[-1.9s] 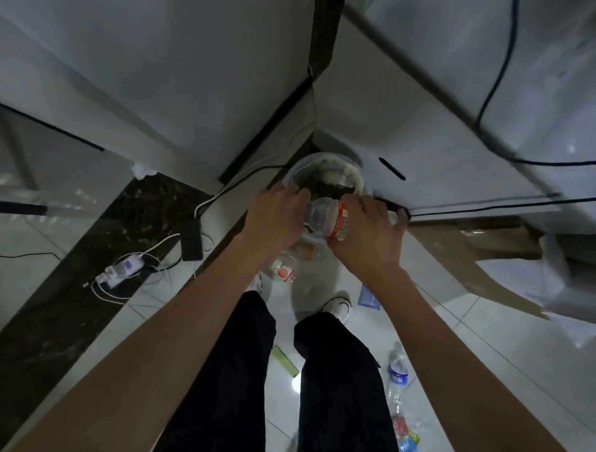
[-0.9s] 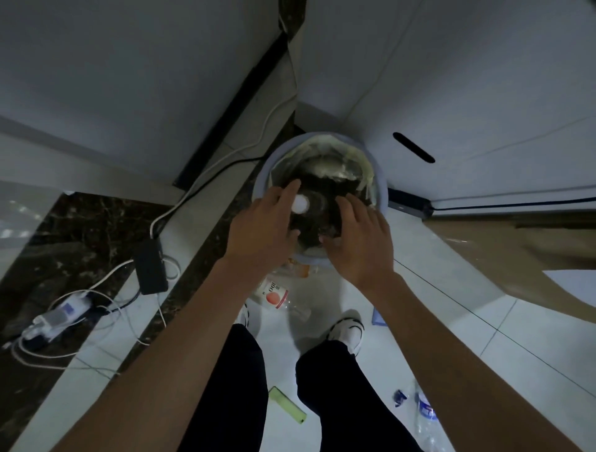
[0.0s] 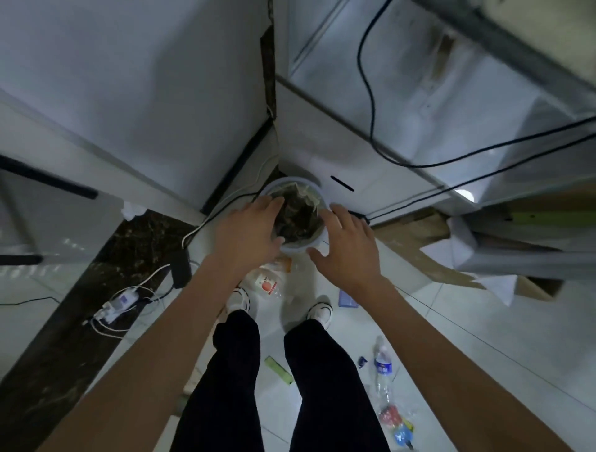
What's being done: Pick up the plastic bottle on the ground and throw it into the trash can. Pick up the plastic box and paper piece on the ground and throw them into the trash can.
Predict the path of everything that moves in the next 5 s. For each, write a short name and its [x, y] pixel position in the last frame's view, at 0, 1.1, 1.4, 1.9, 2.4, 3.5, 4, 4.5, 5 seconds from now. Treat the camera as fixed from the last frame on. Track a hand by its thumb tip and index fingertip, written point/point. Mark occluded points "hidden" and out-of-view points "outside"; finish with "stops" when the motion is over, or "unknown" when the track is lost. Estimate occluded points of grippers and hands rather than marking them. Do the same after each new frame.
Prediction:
left hand: [285, 239]/[279, 203] [374, 357]/[428, 306] outside outside outside outside outside outside outside
right hand: [308, 251]/[322, 214] [386, 396]/[435, 377] outside outside outside outside outside outside outside

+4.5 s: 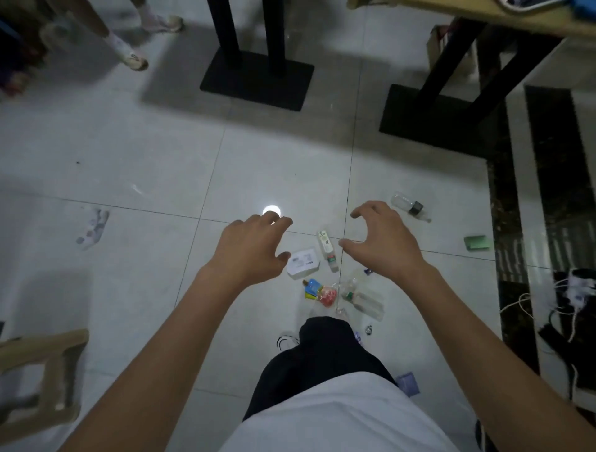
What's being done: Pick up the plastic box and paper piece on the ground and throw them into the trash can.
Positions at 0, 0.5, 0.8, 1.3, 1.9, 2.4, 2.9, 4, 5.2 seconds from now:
flat white plastic box with printed label: [303, 263] [303, 263] [303, 263] [303, 263] [303, 263] [303, 263] [303, 263] [298, 250] [281, 206]
clear bottle with white leaf-print label: [327, 250] [327, 250] [327, 250] [327, 250] [327, 250] [327, 250] [327, 250] [314, 241] [303, 176]
left hand: [289, 249]/[288, 217] [308, 231]/[308, 200] [310, 220]/[318, 192] [304, 243]/[321, 218] [307, 266]/[319, 244] [309, 259]/[319, 242] [303, 270]/[309, 249] [283, 249]/[298, 243] [268, 208]/[277, 194]
right hand: [342, 237]/[354, 212] [353, 229]/[363, 207] [338, 227]/[353, 206] [338, 267]/[359, 251] [345, 284]/[358, 271] [327, 272]/[338, 260] [322, 258]/[330, 246] [316, 249]/[324, 238] [314, 185]/[317, 164]

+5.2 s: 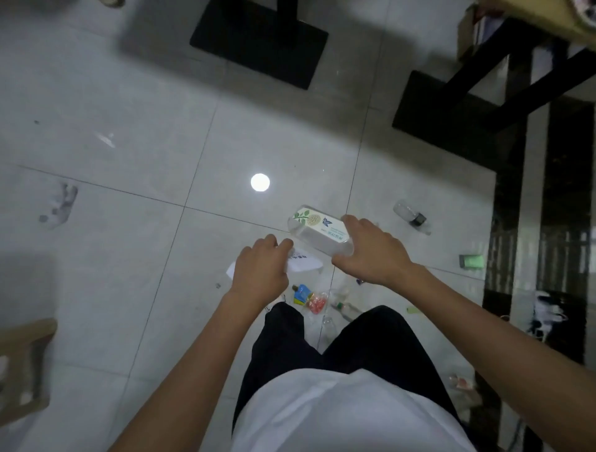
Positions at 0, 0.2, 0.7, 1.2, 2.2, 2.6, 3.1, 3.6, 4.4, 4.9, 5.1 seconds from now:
flat white plastic box with printed label: [291, 262] [287, 251] [349, 293] [417, 408] outside outside outside outside outside outside outside
clear bottle with white leaf-print label: [321, 231] [314, 217] [348, 252] [391, 373] outside outside outside outside outside outside outside
left hand: [276, 267]/[287, 247] [272, 259]/[278, 234] [354, 311]/[341, 291] [442, 437]/[414, 426] outside outside outside outside outside outside outside
right hand: [335, 252]/[341, 220] [333, 236]/[332, 200] [388, 264]/[367, 234] [450, 399]/[411, 373] outside outside outside outside outside outside outside

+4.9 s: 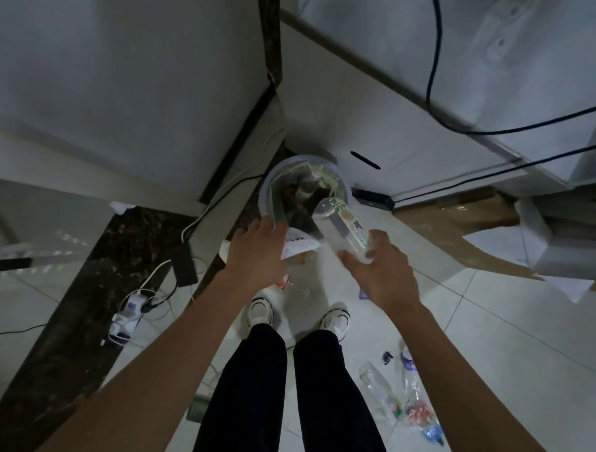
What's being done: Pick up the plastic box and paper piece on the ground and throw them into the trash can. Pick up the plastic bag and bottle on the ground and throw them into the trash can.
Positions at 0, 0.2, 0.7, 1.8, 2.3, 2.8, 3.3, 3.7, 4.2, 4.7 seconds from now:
flat white plastic box with printed label: [289, 244] [292, 237] [300, 219] [285, 210] [293, 220] [293, 220] hidden hidden hidden hidden
clear bottle with white leaf-print label: [343, 229] [346, 223] [343, 217] [320, 207] [306, 204] [306, 204] hidden hidden hidden hidden
left hand: [298, 256]/[283, 223] [297, 248]/[287, 214] [301, 228]/[295, 201] [279, 236]/[276, 203] [285, 237]/[280, 200] [300, 231]/[295, 182] [420, 314]/[441, 255] outside/[575, 437] outside outside
right hand: [338, 249]/[365, 240] [341, 239]/[364, 232] [332, 231]/[351, 222] [306, 217]/[323, 199] [316, 227]/[321, 208] [317, 237]/[323, 209] [471, 349]/[516, 280] outside outside outside

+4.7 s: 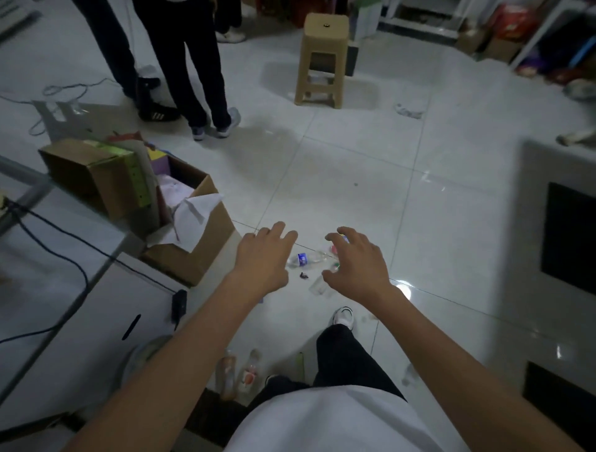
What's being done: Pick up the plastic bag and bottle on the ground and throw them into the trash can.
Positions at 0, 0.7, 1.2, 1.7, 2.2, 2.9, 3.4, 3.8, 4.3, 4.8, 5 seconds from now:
blue and red spouted drink pouch: [333, 250] [333, 250] [333, 250] [333, 250] [333, 250] [333, 250] [333, 250] [333, 250] [333, 250] [344, 245] [345, 245]
left hand: [283, 265]/[293, 229] [345, 210]/[353, 175] [354, 196]/[363, 169] [357, 204]/[369, 173] [358, 228]/[365, 197] [342, 241]/[349, 217] [335, 249]/[341, 231] [336, 254]/[339, 239] [341, 248]/[339, 233] [344, 251]/[338, 240] [344, 251]/[338, 239]
right hand: [327, 270]/[328, 236] [394, 211]/[397, 186] [398, 200]/[405, 181] [366, 207]/[383, 185] [364, 228]/[378, 208] [357, 240]/[367, 224] [351, 253]/[357, 237] [349, 265]/[345, 244] [353, 259]/[346, 252] [360, 249]/[364, 249] [360, 247]/[364, 247]

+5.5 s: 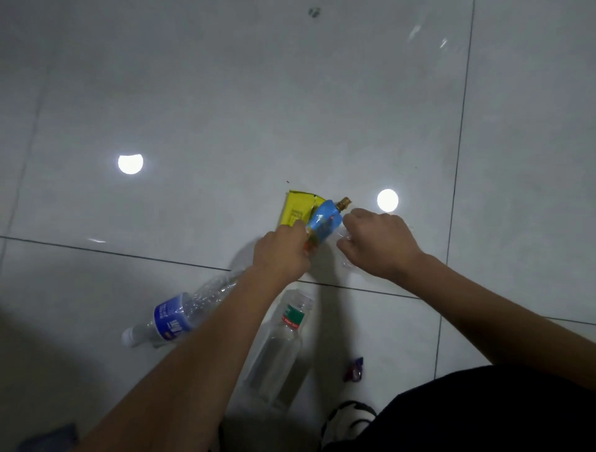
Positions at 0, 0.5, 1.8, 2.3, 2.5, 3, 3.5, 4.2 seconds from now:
blue and red spouted drink pouch: [319, 228] [307, 214] hidden hidden hidden hidden hidden hidden
transparent plastic bag: [345, 247] [333, 235] hidden hidden hidden hidden hidden hidden
left hand: [304, 247]/[299, 229] [292, 236]/[291, 220] unknown
right hand: [341, 232]/[352, 226] [332, 220]/[343, 219] unknown

